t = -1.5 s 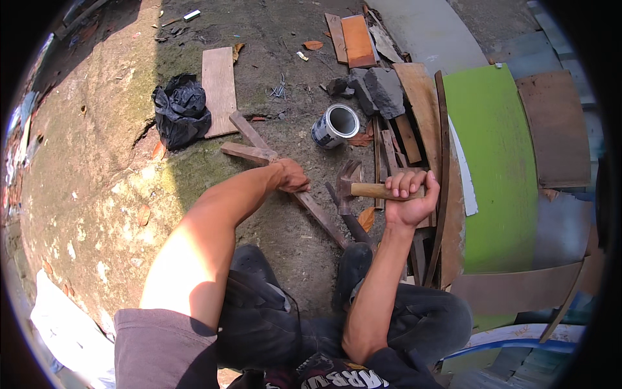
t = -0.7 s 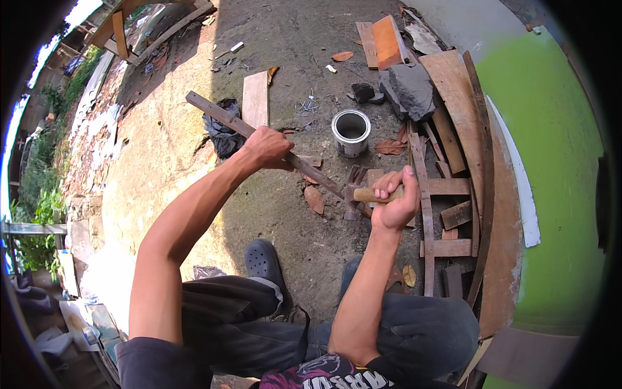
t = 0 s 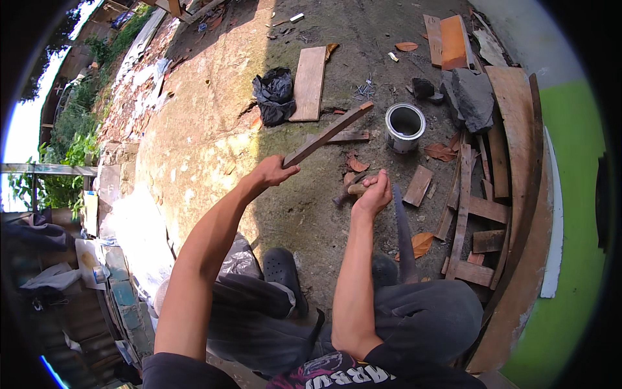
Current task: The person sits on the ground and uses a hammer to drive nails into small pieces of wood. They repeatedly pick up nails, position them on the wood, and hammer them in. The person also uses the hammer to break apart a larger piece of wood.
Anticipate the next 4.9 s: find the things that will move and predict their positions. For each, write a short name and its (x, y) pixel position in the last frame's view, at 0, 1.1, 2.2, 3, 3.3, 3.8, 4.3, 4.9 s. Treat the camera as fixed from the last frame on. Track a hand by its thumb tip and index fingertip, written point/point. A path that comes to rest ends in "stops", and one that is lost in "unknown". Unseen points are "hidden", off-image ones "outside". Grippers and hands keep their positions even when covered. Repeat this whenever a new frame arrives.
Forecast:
claw hammer with wooden handle: (356, 190) (360, 205) (379, 194) (373, 173) (370, 179) (369, 179) (351, 191) (339, 205)
long narrow wooden strip: (316, 142) (339, 164) (343, 174) (340, 185) stops
left hand: (300, 170)/(283, 174) (322, 191)/(317, 180) (323, 204)/(317, 185) (326, 210)/(317, 189) (324, 210)/(316, 189) unknown
right hand: (386, 170)/(375, 183) (357, 204)/(355, 203) (364, 194)/(374, 194) (360, 182)/(367, 182) (361, 187)/(367, 185) (355, 188)/(361, 184) (344, 203)/(350, 189) (336, 215)/(341, 199)

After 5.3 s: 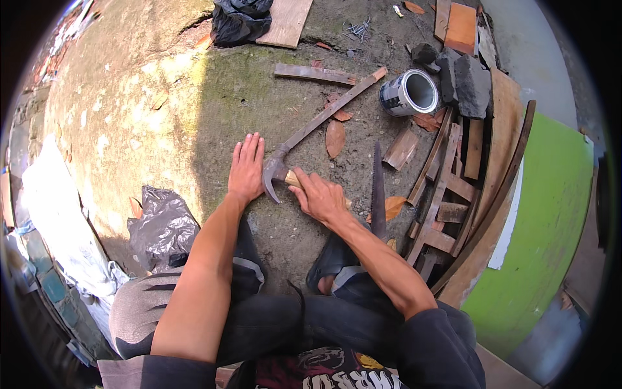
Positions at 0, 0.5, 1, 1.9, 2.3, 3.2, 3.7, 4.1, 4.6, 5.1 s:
claw hammer with wooden handle: (293, 178) (293, 184) (328, 157) (379, 116) (360, 127) (364, 132) (324, 166) (312, 170) (306, 178) (333, 143)
left hand: (271, 168)/(261, 138) (276, 167)/(267, 137) (279, 167)/(270, 138) (284, 163)/(273, 135) unknown
right hand: (294, 190)/(299, 170) (305, 175)/(308, 155) (323, 162)/(331, 143) (376, 115)/(366, 130) (369, 119)/(359, 136) (364, 127)/(352, 143) (318, 177)/(322, 157) (315, 184)/(314, 161) (313, 177)/(314, 154) (330, 146)/(341, 130)

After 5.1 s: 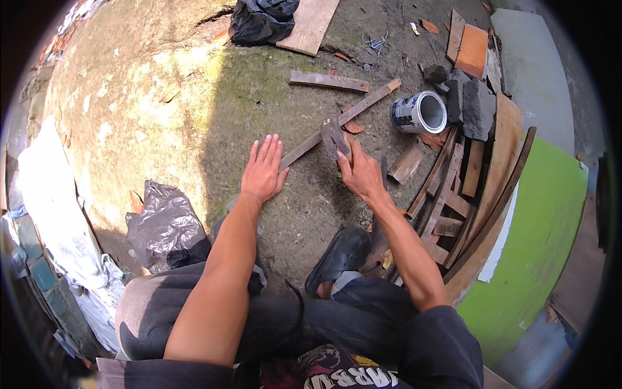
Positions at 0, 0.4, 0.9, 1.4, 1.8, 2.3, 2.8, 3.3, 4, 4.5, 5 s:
claw hammer with wooden handle: (343, 154) (375, 139) (374, 145) (359, 147) (350, 152) (355, 142) (368, 137) (340, 165) (309, 179) (310, 172) (330, 160)
right hand: (340, 156)/(352, 142) (382, 130)/(374, 140) (373, 142)/(369, 154) (366, 136)/(363, 147) (357, 142)/(353, 153) (354, 139)/(355, 146) (361, 135)/(355, 147) (333, 178)/(343, 154) (313, 189)/(309, 165) (316, 183)/(314, 157) (331, 179)/(326, 156)

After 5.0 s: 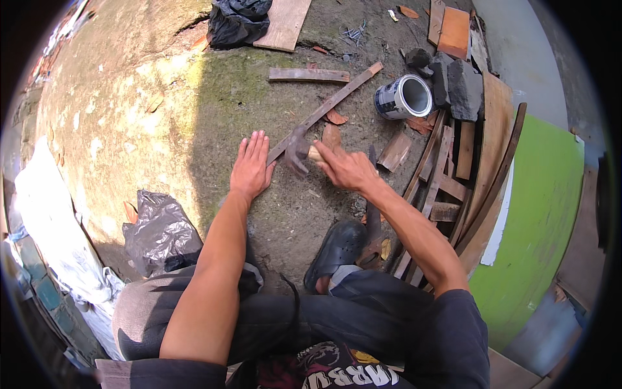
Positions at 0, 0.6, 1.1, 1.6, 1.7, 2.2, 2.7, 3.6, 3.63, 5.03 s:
claw hammer with wooden handle: (315, 154) (335, 132) (373, 114) (356, 122) (347, 129) (364, 105) (341, 128) (325, 150) (322, 153) (317, 134)
right hand: (317, 173)/(311, 149) (327, 134)/(337, 122) (372, 107)/(363, 118) (358, 114)/(354, 125) (347, 125)/(350, 137) (356, 105)/(356, 120) (340, 125)/(343, 133) (331, 169)/(316, 147) (329, 174)/(312, 154) (321, 148)/(311, 125)

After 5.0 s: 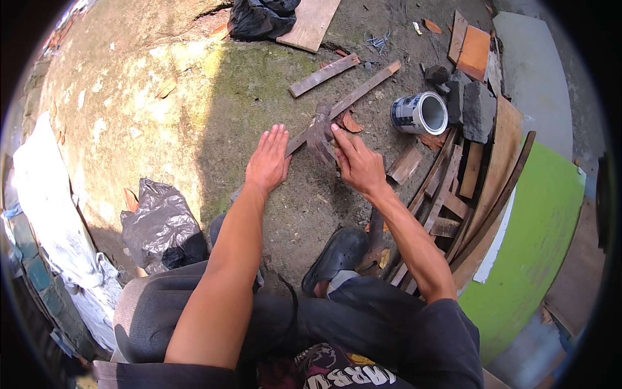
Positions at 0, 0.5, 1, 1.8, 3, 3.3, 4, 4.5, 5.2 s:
claw hammer with wooden handle: (334, 141) (381, 122) (376, 121) (379, 128) (359, 138) (306, 178) (312, 165) (338, 126) (343, 138)
long narrow wooden strip: hidden hidden (316, 127) (313, 127) (312, 126) (312, 126) (322, 112) (320, 111) (316, 120)
right hand: (336, 155)/(329, 131) (375, 119)/(378, 114) (378, 114)/(372, 116) (379, 119)/(372, 122) (352, 140)/(354, 126) (320, 185)/(306, 167) (322, 172)/(305, 155) (342, 137)/(341, 110) (346, 135)/(346, 142)

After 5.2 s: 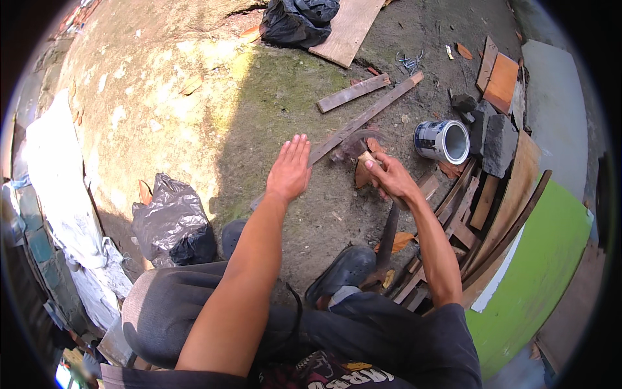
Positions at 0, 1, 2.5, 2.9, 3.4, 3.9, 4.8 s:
claw hammer with wooden handle: (366, 159) (411, 129) (352, 161) (352, 159) (338, 173) (434, 122) (410, 112)
right hand: (370, 157)/(368, 162) (411, 121)/(405, 134) (349, 177)/(350, 154) (348, 174)/(349, 150) (347, 176)/(342, 152) (430, 115)/(424, 125) (401, 109)/(401, 119)

